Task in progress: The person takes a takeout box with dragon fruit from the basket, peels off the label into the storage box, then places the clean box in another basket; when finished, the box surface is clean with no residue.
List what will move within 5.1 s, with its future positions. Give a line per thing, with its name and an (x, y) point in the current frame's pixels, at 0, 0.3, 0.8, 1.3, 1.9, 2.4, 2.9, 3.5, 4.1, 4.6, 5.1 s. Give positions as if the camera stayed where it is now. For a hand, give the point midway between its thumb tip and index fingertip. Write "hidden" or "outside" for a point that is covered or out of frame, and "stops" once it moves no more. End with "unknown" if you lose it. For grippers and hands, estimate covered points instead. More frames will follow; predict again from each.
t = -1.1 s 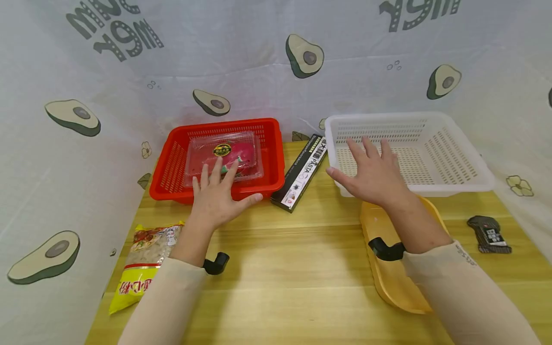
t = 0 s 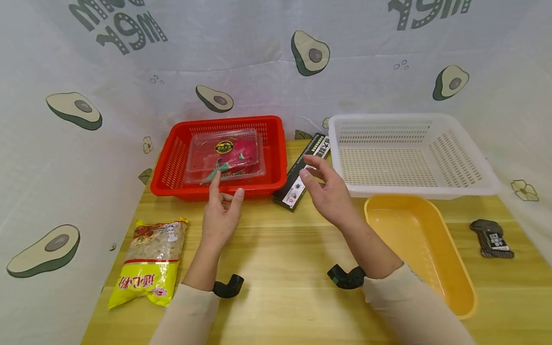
clear plastic box with dragon fruit: (225, 155) (225, 155) (225, 155) (225, 155) (224, 155) (223, 155) (221, 154) (229, 129) (242, 132) (268, 154) (283, 196)
round black and yellow label sticker: (224, 147) (224, 147) (224, 147) (224, 147) (224, 146) (223, 147) (220, 146) (232, 118) (254, 119) (284, 146) (297, 192)
left hand: (240, 180) (229, 180) (211, 176) stops
right hand: (312, 164) (291, 165) (269, 147) (259, 136) (258, 145) (258, 147) (252, 149) (268, 133) (294, 144) (326, 175) (345, 215)

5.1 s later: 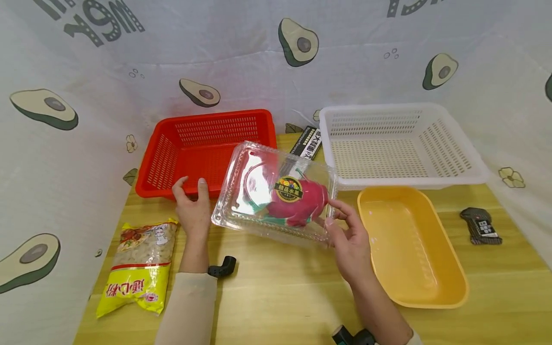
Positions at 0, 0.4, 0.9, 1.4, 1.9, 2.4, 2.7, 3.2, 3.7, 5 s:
clear plastic box with dragon fruit: (275, 194) (290, 230) (294, 246) (294, 247) (296, 247) stops
round black and yellow label sticker: (289, 189) (296, 223) (297, 236) stops
left hand: (202, 178) (203, 178) (203, 178) (203, 177) (214, 177) (260, 215) (275, 229) (270, 227) stops
right hand: (339, 211) (352, 236) (349, 244) (348, 243) (350, 230) (324, 224) (309, 225) (302, 228) stops

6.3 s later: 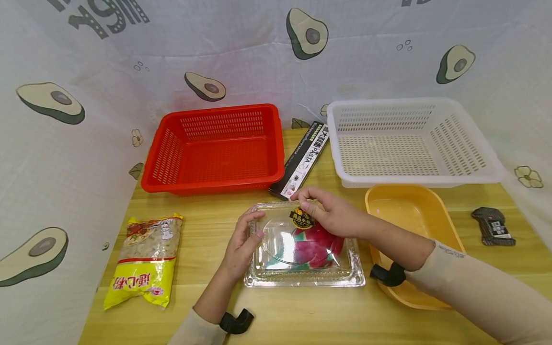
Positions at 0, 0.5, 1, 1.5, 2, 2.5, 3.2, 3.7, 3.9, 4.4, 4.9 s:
clear plastic box with dragon fruit: (304, 245) (303, 244) (303, 244) (303, 244) (303, 244) (304, 244) (304, 244) (304, 244) (303, 244) (302, 244) (290, 227)
round black and yellow label sticker: (302, 218) (331, 213) (368, 216) (392, 222) (402, 228) stops
right hand: (310, 208) (341, 203) (384, 208) (408, 215) (410, 220) (436, 183) (457, 172) (441, 181) stops

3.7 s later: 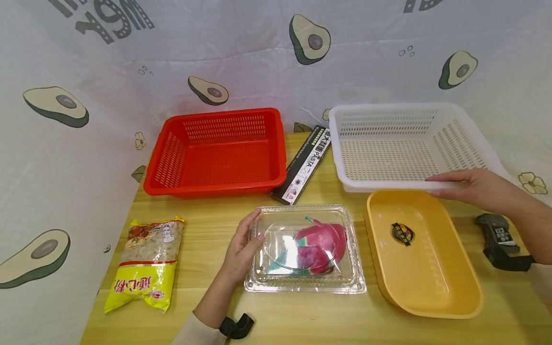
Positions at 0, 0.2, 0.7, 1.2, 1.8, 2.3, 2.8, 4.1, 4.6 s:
clear plastic box with dragon fruit: (305, 248) (305, 248) (303, 248) (291, 230) (311, 177) (342, 152) (365, 143) (393, 155) (406, 156)
left hand: (271, 224) (265, 220) (269, 220) (260, 201) (261, 155) (301, 119) (354, 100) (383, 142) (391, 151)

